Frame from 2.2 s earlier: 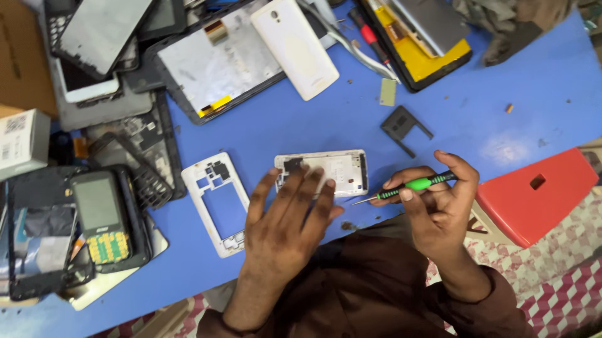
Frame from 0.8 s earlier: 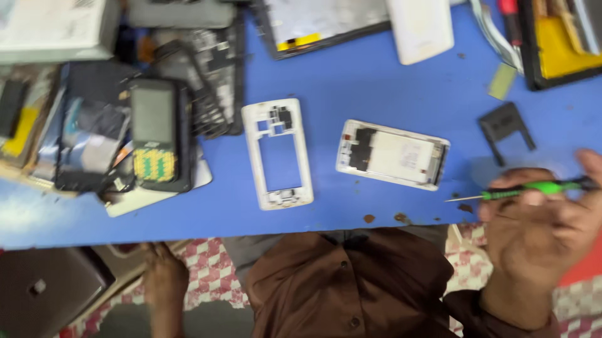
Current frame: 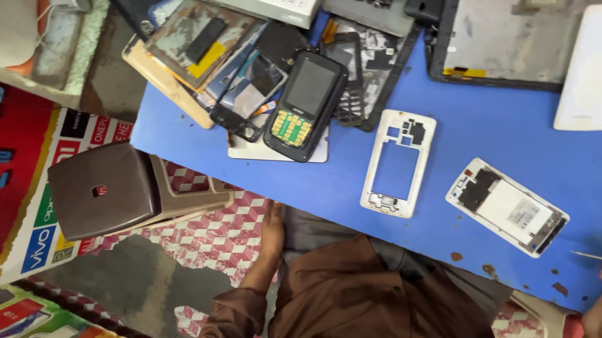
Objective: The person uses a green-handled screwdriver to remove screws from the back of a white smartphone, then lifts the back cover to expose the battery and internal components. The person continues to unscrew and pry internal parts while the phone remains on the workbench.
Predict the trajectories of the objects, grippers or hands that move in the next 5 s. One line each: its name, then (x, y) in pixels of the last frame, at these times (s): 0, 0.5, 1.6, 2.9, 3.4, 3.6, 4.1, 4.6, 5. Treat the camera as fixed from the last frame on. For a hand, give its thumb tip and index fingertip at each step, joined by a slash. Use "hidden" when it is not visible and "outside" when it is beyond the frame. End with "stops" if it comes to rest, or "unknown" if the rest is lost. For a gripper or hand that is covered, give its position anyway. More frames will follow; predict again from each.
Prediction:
green-handled screwdriver: (591, 256) outside outside outside outside outside outside outside outside
opened white smartphone body: (507, 207) (507, 207) (507, 207) (507, 207) (507, 207) (507, 207) (507, 207) (524, 225) (538, 222)
white plastic phone midframe: (398, 163) (398, 163) (412, 161) (404, 134) (404, 141) stops
left hand: (276, 199)/(271, 193) (286, 199)/(289, 190) (449, 228)/(446, 180) (453, 219)/(457, 183) outside unknown
right hand: outside/(598, 261) outside outside outside outside outside outside outside outside

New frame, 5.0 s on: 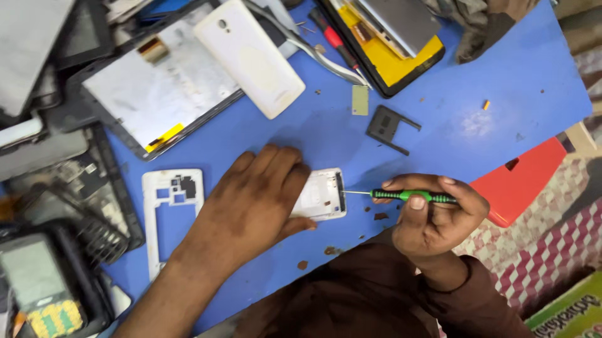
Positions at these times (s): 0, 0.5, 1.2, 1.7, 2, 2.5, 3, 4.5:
green-handled screwdriver: (408, 195) (407, 185) (402, 191) (400, 195) (402, 199) (398, 203) (402, 200) (406, 181)
opened white smartphone body: (305, 197) (310, 197) (297, 217) (290, 214) (290, 214) (292, 213) (297, 203) (299, 199)
left hand: (311, 231)/(306, 174) (320, 225)/(308, 164) (298, 196)/(278, 193) (282, 203)/(256, 200) (275, 194)/(256, 191) (291, 231)/(260, 186) (294, 237)/(282, 179) (287, 213)/(282, 196)
right hand: (418, 195)/(448, 179) (411, 184)/(439, 166) (413, 187)/(433, 169) (414, 184)/(434, 167) (417, 186)/(436, 171) (416, 190)/(431, 176) (425, 191)/(439, 175) (423, 176)/(442, 155)

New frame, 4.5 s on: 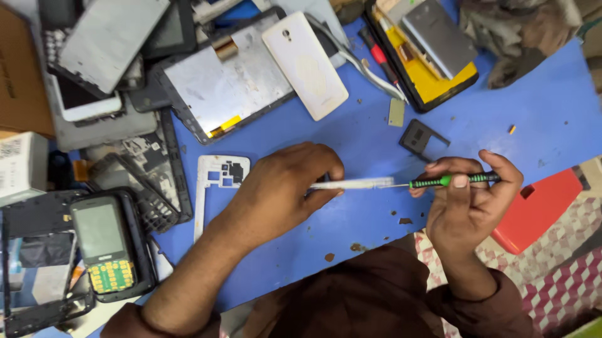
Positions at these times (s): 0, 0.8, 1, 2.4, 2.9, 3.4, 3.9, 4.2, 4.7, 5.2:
green-handled screwdriver: (444, 180) (406, 176) (412, 190) (410, 205) (417, 195) (412, 201) (413, 197) (414, 197) (413, 199) (446, 188)
opened white smartphone body: (346, 184) (360, 182) (363, 168) (363, 183) (355, 157) (358, 162) (361, 166) (362, 167) (360, 170) (349, 181)
left hand: (335, 195)/(334, 178) (337, 163)/(342, 148) (324, 166)/(329, 115) (329, 162)/(327, 146) (334, 160)/(317, 150) (328, 147)/(329, 146) (324, 147)/(331, 154) (325, 149)/(329, 159) (323, 150)/(326, 161) (328, 155)/(328, 160)
right hand: (463, 176)/(482, 159) (390, 183)/(388, 155) (399, 178)/(393, 153) (403, 179)/(388, 159) (423, 166)/(409, 146) (410, 172)/(406, 147) (415, 168)/(404, 160) (418, 167)/(407, 162) (414, 169)/(404, 165) (481, 150)/(460, 137)

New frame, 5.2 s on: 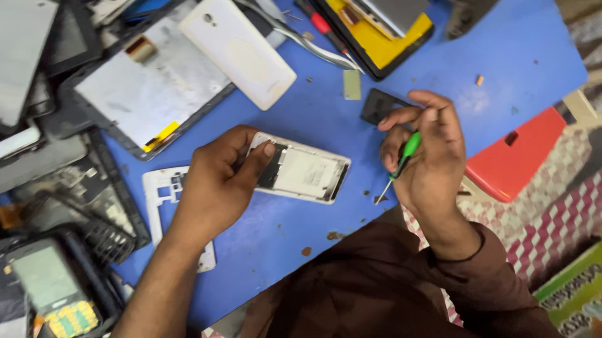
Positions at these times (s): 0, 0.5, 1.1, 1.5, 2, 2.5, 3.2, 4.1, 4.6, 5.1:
green-handled screwdriver: (404, 157) (423, 163) (402, 149) (405, 130) (391, 157) (381, 153) (382, 150) (382, 140) (381, 136) (376, 142)
opened white smartphone body: (298, 169) (307, 179) (310, 176) (310, 176) (288, 186) (299, 183) (287, 174) (293, 175) (308, 167) (327, 157)
left hand: (271, 144)/(275, 149) (286, 152)/(277, 136) (286, 151)/(278, 137) (275, 146)/(268, 134) (251, 147)/(231, 152) (276, 185)/(278, 147) (279, 180)/(285, 125) (274, 166)/(276, 155) unknown
right hand: (434, 112)/(411, 101) (457, 132)/(445, 124) (429, 135)/(430, 123) (415, 134)/(426, 120) (406, 154)/(413, 146) (391, 153)/(402, 145) (396, 150)/(403, 144) (396, 145)/(396, 132) (393, 146)/(388, 136) (380, 154)/(379, 141)

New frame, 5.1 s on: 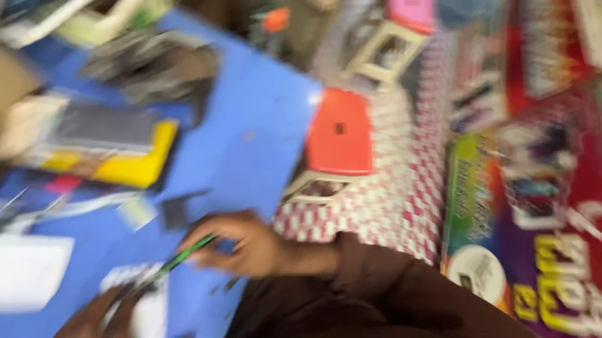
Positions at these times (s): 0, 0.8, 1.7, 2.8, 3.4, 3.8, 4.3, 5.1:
green-handled screwdriver: (185, 254) (214, 223) (130, 231) (94, 278) (102, 248) (102, 239) (108, 226) (118, 241)
opened white smartphone body: (141, 310) outside (108, 308) (109, 326) (113, 329) stops
left hand: (183, 321)/(139, 280) outside/(80, 306) outside/(84, 288) outside/(96, 316) (150, 333)/(98, 311) (152, 327)/(102, 304) (153, 326)/(103, 302) (154, 328)/(97, 308)
right hand: (197, 260)/(188, 250) (220, 218)/(227, 179) (151, 230)/(101, 220) (114, 268)/(60, 276) (111, 253)/(79, 222) (110, 244)/(81, 208) (111, 237)/(92, 187) (121, 243)/(104, 211)

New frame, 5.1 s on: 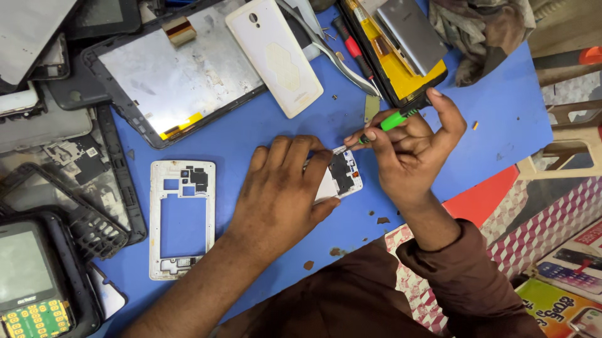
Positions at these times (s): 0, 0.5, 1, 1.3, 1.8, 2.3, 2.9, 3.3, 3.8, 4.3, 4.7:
green-handled screwdriver: (386, 127) (383, 123) (361, 120) (397, 110) (391, 120) (420, 169) (409, 198) (404, 201) (385, 211) (397, 211) (396, 209)
right hand: (371, 129)/(427, 99) (367, 128)/(423, 94) (355, 127)/(394, 77) (386, 112)/(432, 71) (382, 125)/(436, 90) (404, 167)/(480, 149) (392, 195)/(449, 195) (385, 196)/(443, 196) (366, 204)/(401, 214) (386, 202)/(429, 212) (381, 198)/(417, 211)

